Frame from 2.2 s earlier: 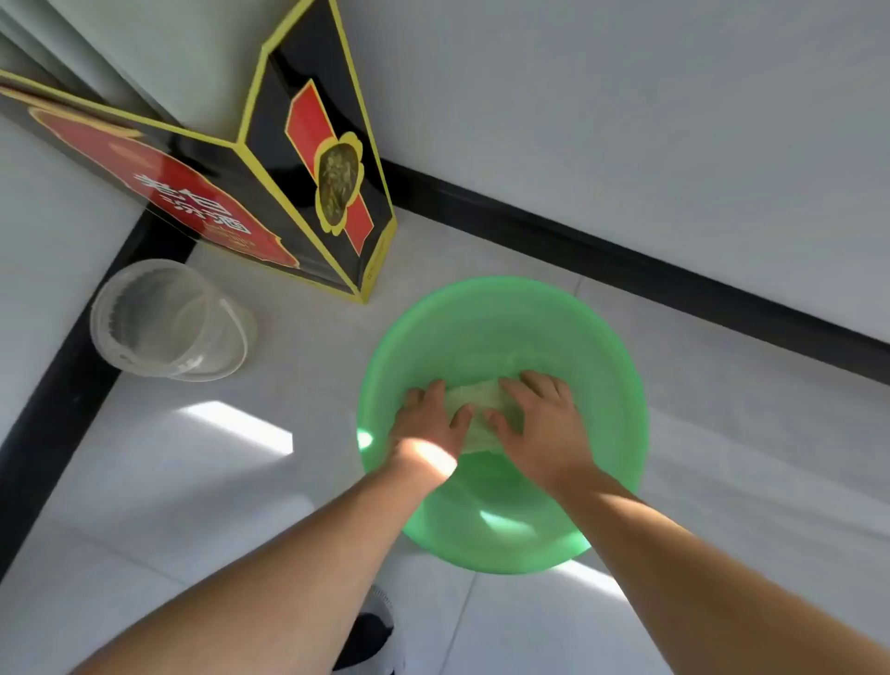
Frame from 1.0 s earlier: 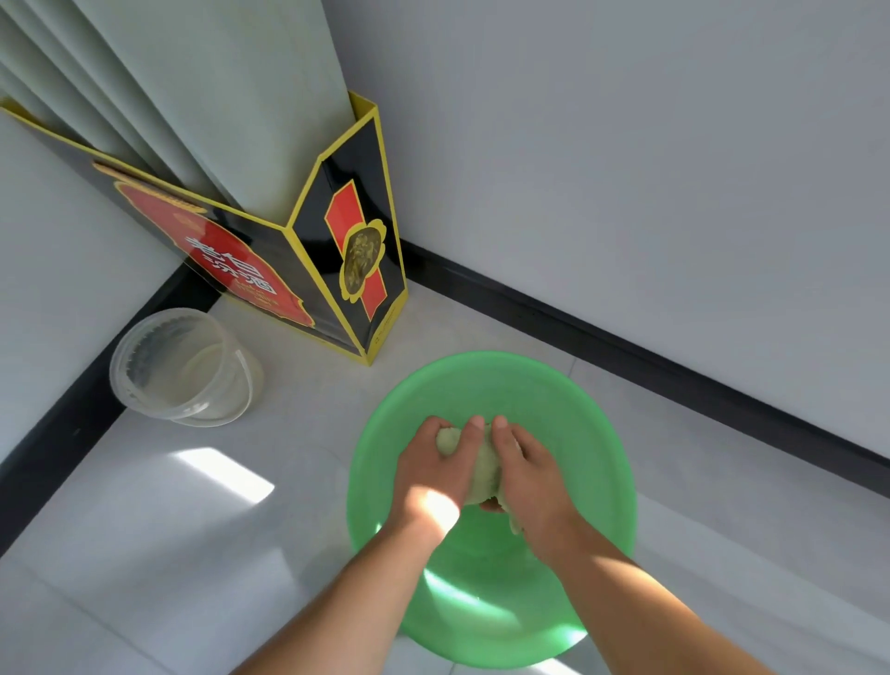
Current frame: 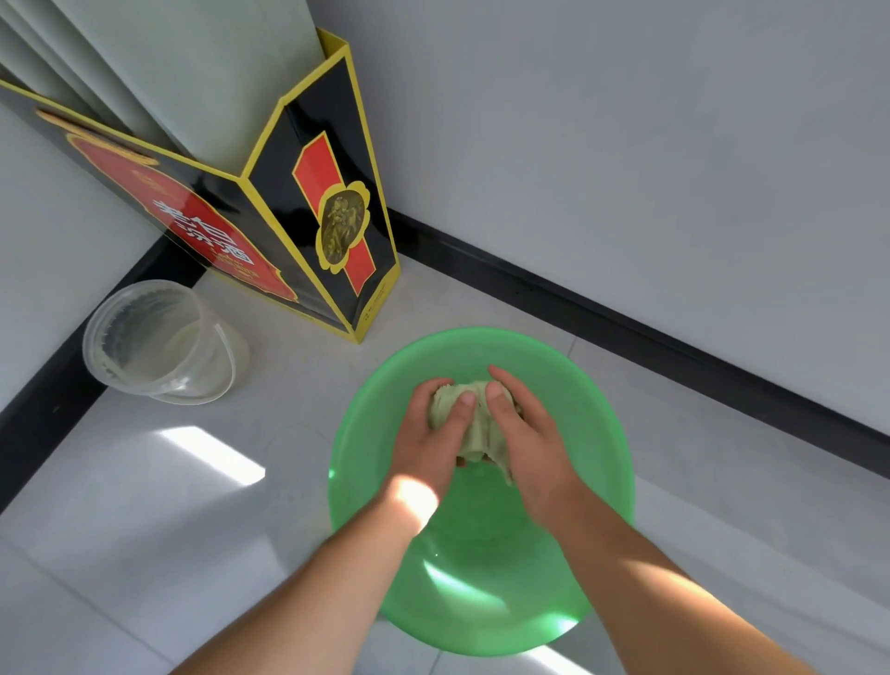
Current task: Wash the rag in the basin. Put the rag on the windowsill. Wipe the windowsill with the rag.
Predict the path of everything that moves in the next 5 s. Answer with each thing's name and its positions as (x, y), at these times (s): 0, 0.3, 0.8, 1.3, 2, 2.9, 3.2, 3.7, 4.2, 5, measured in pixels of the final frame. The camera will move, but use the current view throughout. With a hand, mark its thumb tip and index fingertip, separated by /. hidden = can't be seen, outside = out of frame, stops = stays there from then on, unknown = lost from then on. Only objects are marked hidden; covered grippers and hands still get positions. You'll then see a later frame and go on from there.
light green rag: (474, 422) hidden hidden hidden (524, 485) hidden hidden hidden hidden hidden
left hand: (471, 395)/(463, 389) (456, 388)/(460, 409) (446, 397)/(456, 432) (457, 400)/(452, 424) (513, 358)/(476, 381) unknown
right hand: (486, 387)/(481, 370) (472, 383)/(455, 411) (465, 410)/(465, 429) (468, 406)/(469, 431) (504, 460)/(533, 392) unknown

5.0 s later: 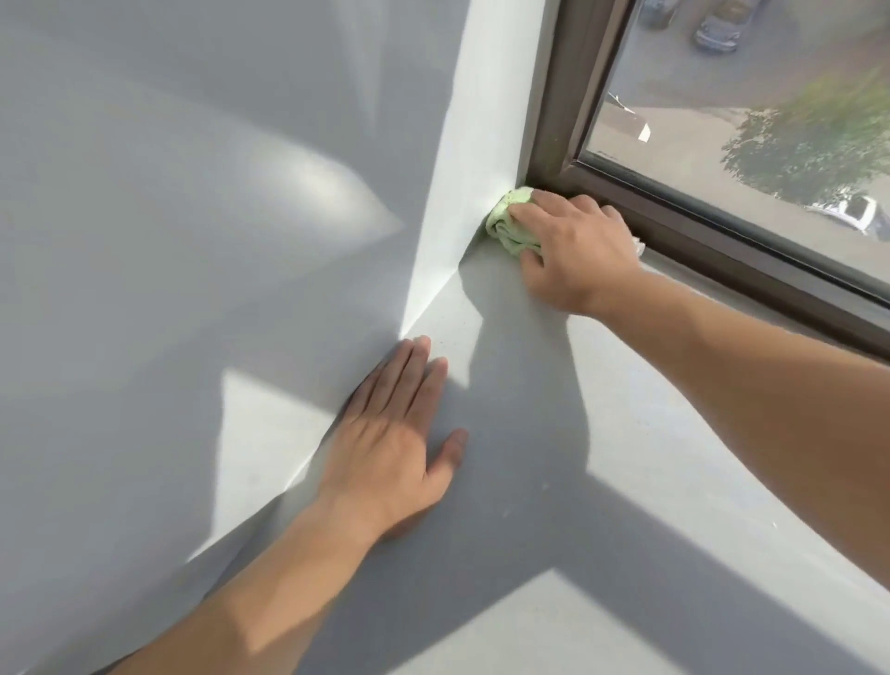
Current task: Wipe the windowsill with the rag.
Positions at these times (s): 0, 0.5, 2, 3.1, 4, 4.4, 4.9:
light green rag: (542, 227) (548, 252) (455, 496) (324, 645) outside (402, 514) (590, 291)
left hand: (456, 428)/(432, 360) (440, 443)/(423, 387) (362, 578)/(339, 499) outside outside (296, 591)/(282, 527) (423, 488)/(410, 419)
right hand: (527, 246)/(518, 213) (529, 271)/(519, 229) (448, 533)/(421, 472) outside/(275, 658) outside (400, 566)/(362, 511) (571, 306)/(560, 261)

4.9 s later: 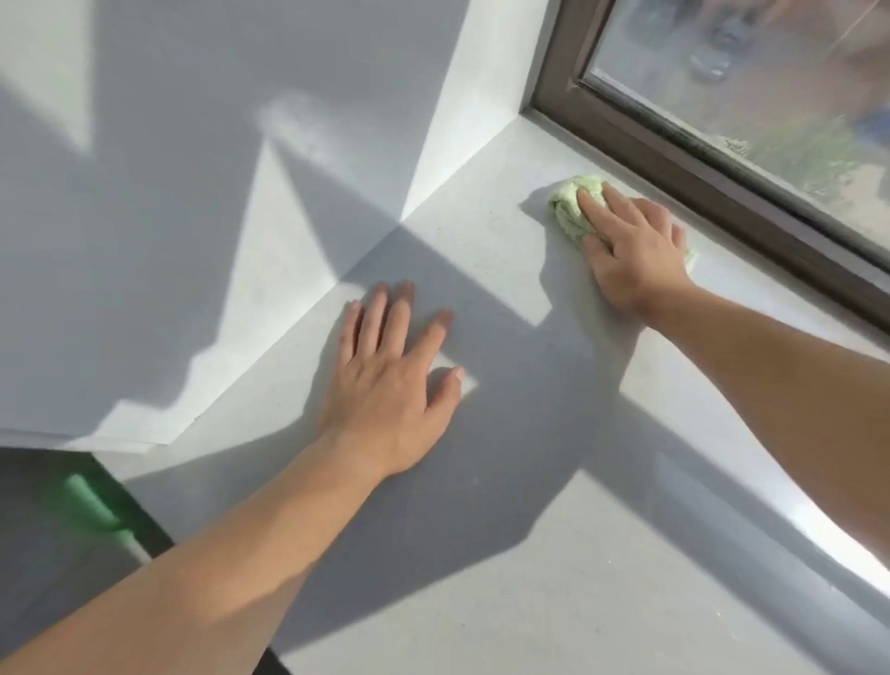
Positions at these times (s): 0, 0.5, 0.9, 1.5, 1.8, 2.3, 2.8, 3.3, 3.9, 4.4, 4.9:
light green rag: (606, 220) (646, 234) (615, 265) (632, 263) (543, 282) (576, 290) (594, 296) (545, 344) (426, 495) (433, 560) (616, 532)
left hand: (452, 367)/(440, 313) (448, 361)/(438, 306) (449, 350)/(445, 295) (453, 329)/(445, 278) (443, 320)/(423, 272) (414, 344)/(410, 297) (413, 357)/(407, 303) (364, 387)/(383, 341) (341, 422)/(372, 373) (385, 436)/(403, 394) (525, 447)/(528, 392)
right hand: (589, 232)/(582, 193) (612, 247)/(617, 211) (592, 280)/(592, 240) (604, 273)/(607, 233) (523, 304)/(514, 261) (550, 310)/(551, 265) (565, 310)/(575, 268) (510, 356)/(517, 309) (391, 537)/(383, 474) (397, 605)/(384, 539) (578, 555)/(582, 494)

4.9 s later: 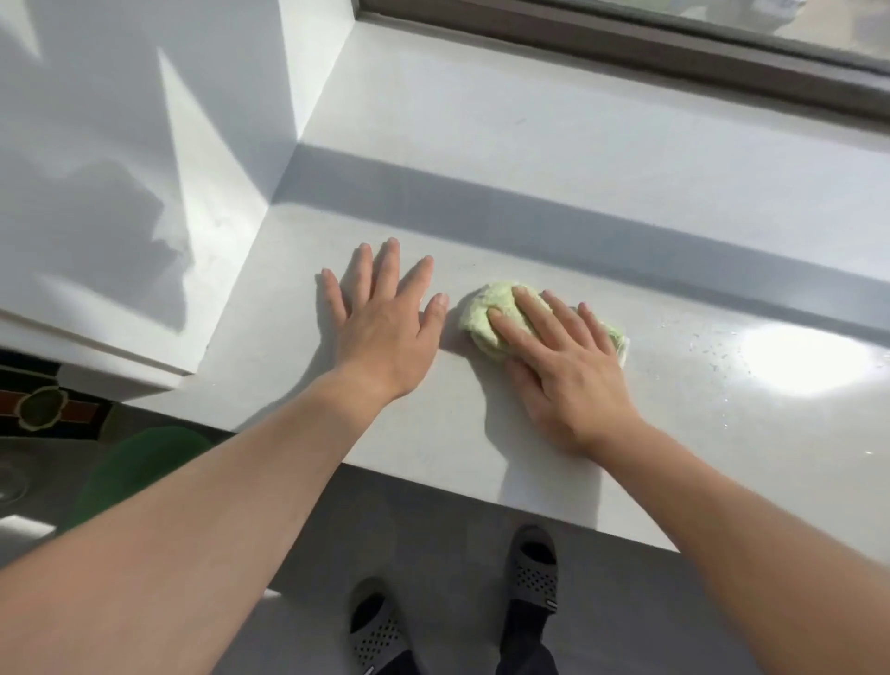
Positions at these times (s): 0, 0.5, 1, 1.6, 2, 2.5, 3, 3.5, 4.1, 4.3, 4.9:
light green rag: (531, 324) (583, 192) (586, 110) (587, 87) (638, 140) (681, 150) (665, 189) (621, 274) (632, 383) (680, 356) (631, 468)
left hand: (435, 293)/(425, 255) (467, 258)/(449, 220) (484, 235)/(457, 211) (526, 221)/(517, 183) (524, 230)/(513, 190) (527, 236)/(516, 193) (520, 228)/(509, 184) (511, 319)/(502, 287) (538, 352)/(520, 309) (540, 352)/(528, 303) (554, 365)/(544, 321)
right hand: (511, 356)/(496, 311) (566, 218)/(554, 176) (567, 125)/(558, 87) (572, 103)/(559, 72) (618, 162)/(610, 128) (658, 162)/(656, 130) (636, 207)/(640, 169) (592, 298)/(589, 254) (617, 420)/(597, 372) (646, 380)/(651, 331) (610, 502)/(593, 456)

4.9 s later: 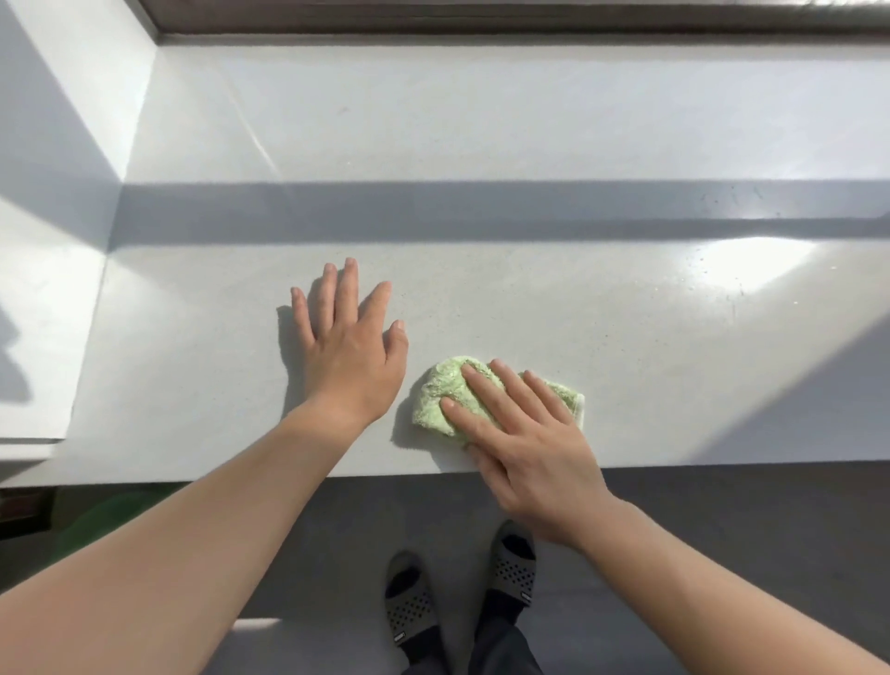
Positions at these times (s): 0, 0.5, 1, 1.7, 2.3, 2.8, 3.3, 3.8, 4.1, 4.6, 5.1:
light green rag: (489, 399) (554, 315) (570, 181) (506, 90) (617, 62) (603, 117) (593, 206) (593, 281) (605, 268) (593, 330) (681, 320)
left hand: (393, 319)/(381, 278) (439, 326)/(427, 276) (460, 230)/(445, 191) (485, 193)/(457, 157) (460, 190)/(431, 150) (459, 173)/(440, 147) (510, 270)/(490, 225) (508, 249)/(491, 215) (513, 236)/(506, 229) (517, 261)/(503, 241) (590, 253)/(574, 218)
right hand: (477, 438)/(450, 398) (541, 346)/(520, 305) (559, 203)/(544, 168) (488, 110)/(470, 84) (599, 80)/(597, 45) (580, 143)/(573, 106) (573, 238)/(557, 200) (583, 316)/(559, 278) (581, 297)/(573, 256) (579, 364)/(559, 326) (675, 350)/(652, 314)

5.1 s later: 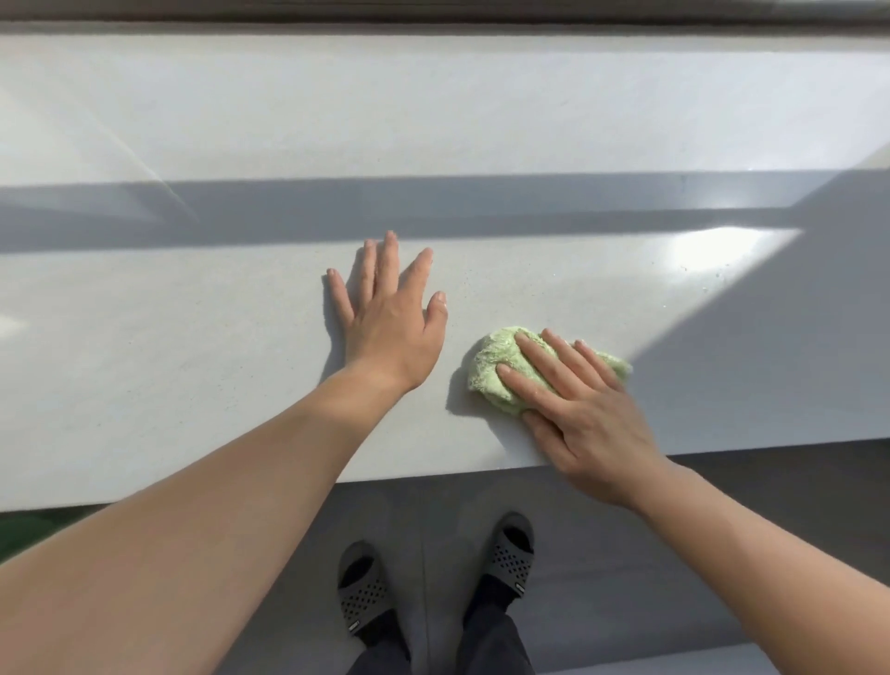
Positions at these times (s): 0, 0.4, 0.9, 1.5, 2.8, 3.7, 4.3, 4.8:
light green rag: (535, 370) (549, 309) (540, 205) (545, 75) (641, 79) (658, 147) (639, 291) (645, 403)
left hand: (434, 293)/(421, 250) (452, 280)/(430, 239) (449, 281)/(435, 259) (471, 169)/(457, 126) (520, 210)/(494, 167) (528, 285)/(499, 239) (527, 277)/(511, 245) (569, 377)/(554, 336)
right hand: (529, 405)/(505, 363) (539, 347)/(514, 310) (532, 235)/(508, 201) (519, 94)/(513, 60) (619, 105)/(611, 67) (638, 172)/(625, 132) (622, 325)/(600, 282) (631, 454)/(606, 403)

